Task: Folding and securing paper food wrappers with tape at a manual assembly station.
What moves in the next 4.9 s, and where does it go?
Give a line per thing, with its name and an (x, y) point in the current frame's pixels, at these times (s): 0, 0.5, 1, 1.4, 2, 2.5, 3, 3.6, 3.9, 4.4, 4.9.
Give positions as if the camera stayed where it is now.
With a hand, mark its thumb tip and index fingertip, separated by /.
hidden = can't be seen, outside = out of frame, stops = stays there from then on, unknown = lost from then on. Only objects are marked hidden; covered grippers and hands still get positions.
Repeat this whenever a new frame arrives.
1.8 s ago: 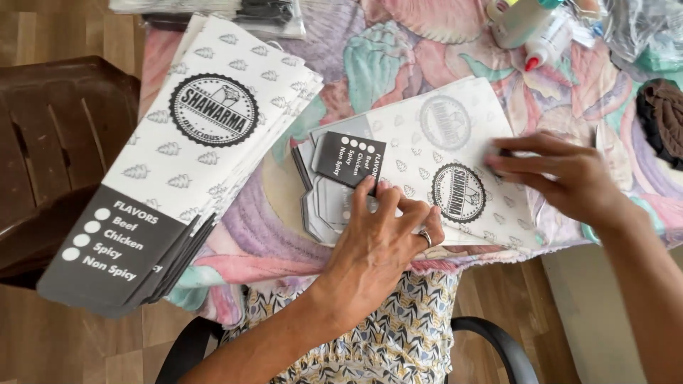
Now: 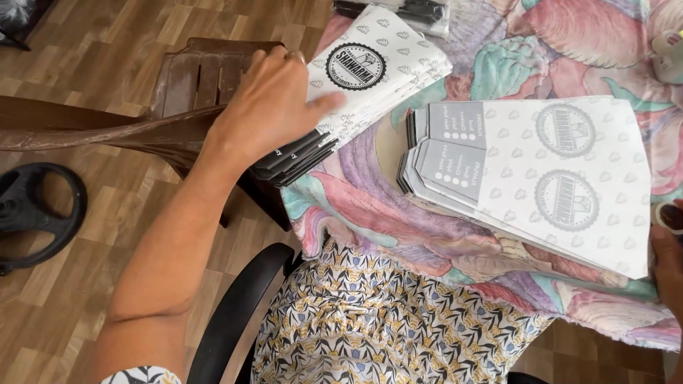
left hand: (337, 106)/(293, 101) (344, 143)/(312, 78) (335, 116)/(323, 85) (333, 99)/(299, 117) (329, 111)/(321, 116) (344, 150)/(335, 86) (332, 151)/(331, 72) (340, 151)/(330, 68) (348, 136)/(329, 77) (351, 123)/(331, 80) (349, 125)/(332, 82)

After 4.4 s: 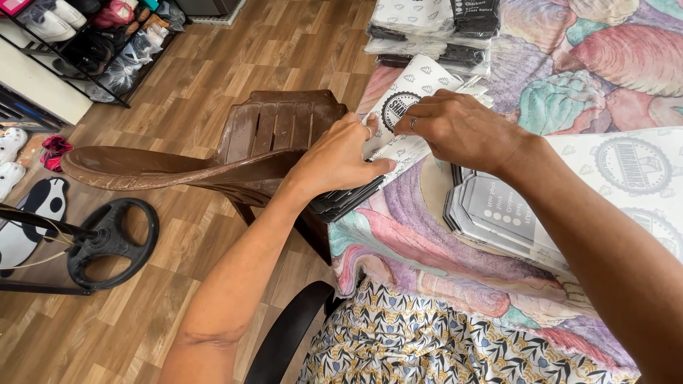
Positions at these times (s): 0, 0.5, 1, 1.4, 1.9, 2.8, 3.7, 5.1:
folded shawarma paper wrapper: (384, 132) (386, 134) (383, 132) (375, 132) (374, 135) (371, 136) (368, 132) (372, 127)
stack of folded shawarma wrappers: (397, 149) (397, 150) (395, 149) (384, 151) (384, 151) (379, 154) stops
left hand: (392, 166)/(374, 128) (390, 168)/(374, 129) (388, 159)/(374, 136) (389, 163)/(364, 166) (392, 175)/(369, 157) (386, 181)/(362, 161) (376, 173)/(362, 153) (380, 167)/(368, 148)
right hand: (404, 129)/(406, 138) (402, 147)/(402, 142) (396, 137)/(400, 135) (400, 163)/(388, 138) (415, 129)/(384, 139) (394, 153)/(381, 143) (393, 153)/(380, 141) (395, 164)/(383, 138)

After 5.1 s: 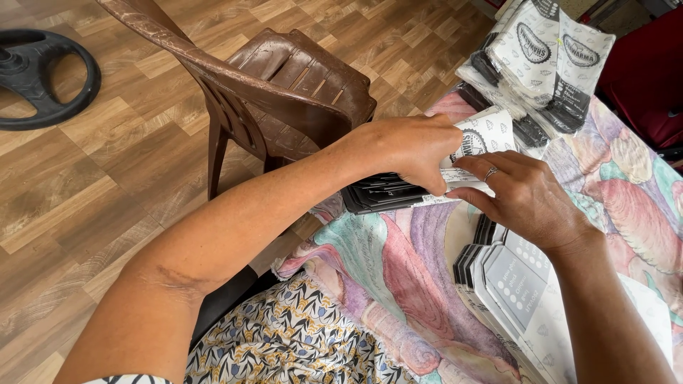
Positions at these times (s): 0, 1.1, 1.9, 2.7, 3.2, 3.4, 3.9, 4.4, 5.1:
folded shawarma paper wrapper: (454, 149) (455, 150) (457, 149) (455, 150) (454, 149) (455, 150) (458, 151) (454, 162) (452, 168)
left hand: (438, 192)/(434, 166) (426, 195)/(423, 170) (430, 196)/(427, 169) (429, 199)/(432, 169) (412, 204)/(433, 171) (414, 206)/(435, 168) (420, 207)/(429, 172) (413, 199)/(455, 147) (530, 325)/(521, 313)
right hand: (452, 196)/(458, 167) (456, 190)/(460, 168) (449, 199)/(459, 165) (448, 195)/(458, 166) (446, 197)/(456, 168) (448, 198)/(457, 169) (442, 203)/(459, 170) (473, 217)/(482, 174) outside

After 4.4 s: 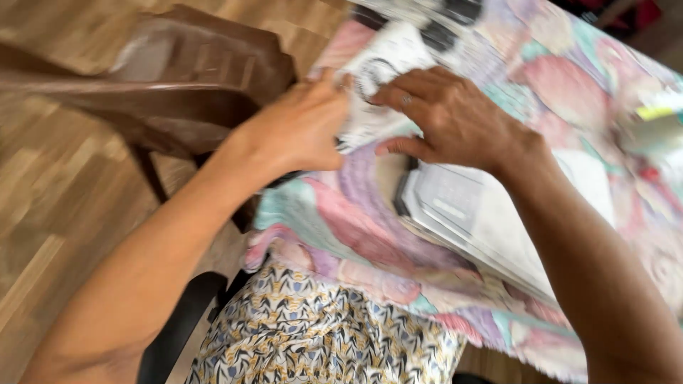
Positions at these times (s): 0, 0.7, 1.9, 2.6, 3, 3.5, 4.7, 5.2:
flat shawarma wrapper sheet: (512, 213) (512, 213) (523, 208) (526, 206) (523, 208) (527, 205) (521, 211) (519, 206)
left hand: (326, 152)/(349, 83) (468, 233)/(459, 225) (469, 233)/(448, 237) (467, 213)/(457, 233) (427, 210)/(445, 204) (446, 215)/(440, 211) (457, 234)/(459, 224) (461, 272)/(483, 226)
right hand: (381, 150)/(379, 103) (554, 294)/(554, 277) (537, 274)/(531, 266) (508, 259)/(517, 248) (507, 240)/(510, 243) (497, 247)/(497, 243) (490, 244)/(494, 250) (525, 263)/(525, 263)

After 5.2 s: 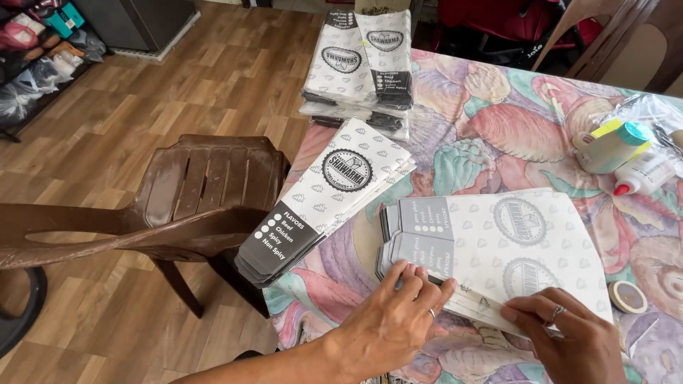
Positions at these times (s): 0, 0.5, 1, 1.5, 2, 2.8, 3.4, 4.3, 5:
small round cream tape roll: (629, 297) (629, 297) (629, 297) (629, 297) (629, 297) (583, 338) (577, 327) (530, 323) (443, 279)
flat shawarma wrapper sheet: (491, 253) (491, 258) (493, 252) (492, 249) (491, 248) (489, 248) (474, 245) (486, 257) (487, 258)
left hand: (445, 332)/(451, 283) (444, 350)/(469, 293) (451, 348)/(512, 308) (425, 302)/(508, 302) (435, 297)/(514, 305) (426, 298)/(507, 301) (423, 304)/(497, 296) (427, 304)/(455, 292) (474, 358)/(452, 280)
right hand: (508, 310)/(509, 310) (511, 312)/(525, 313) (534, 316)/(540, 320) (579, 329)/(576, 330) (569, 332)/(591, 328) (576, 360)/(578, 342) (564, 350)/(572, 335) (524, 344)/(533, 328) (452, 298)/(452, 260)

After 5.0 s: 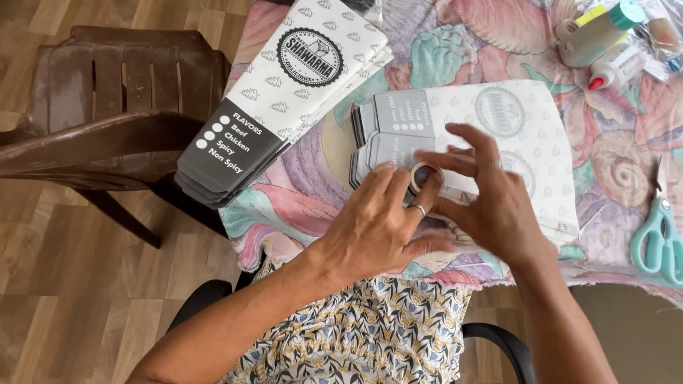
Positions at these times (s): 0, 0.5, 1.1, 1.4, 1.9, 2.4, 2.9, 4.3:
small round cream tape roll: (425, 178) (380, 172) (333, 166) (327, 158) stops
flat shawarma wrapper sheet: (472, 153) (471, 150) (471, 155) (474, 153) (476, 152) (491, 105) (462, 140) (475, 117)
shawarma wrapper sheet with creased edge: hidden hidden hidden hidden hidden (457, 193) (457, 197) (460, 155)
left hand: (454, 252)/(434, 178) (402, 186)/(408, 181) (343, 179)/(345, 147) (352, 193)/(380, 166) (435, 225)/(433, 199) (460, 232)/(439, 191) (458, 227)/(433, 174) (395, 165)/(390, 181)
right hand: (429, 199)/(432, 158) (474, 219)/(469, 206) (474, 213)/(470, 201) (475, 206)/(469, 199) (477, 198)/(460, 197) (497, 188)/(485, 179) (470, 76)/(461, 75) (451, 187)/(451, 182)

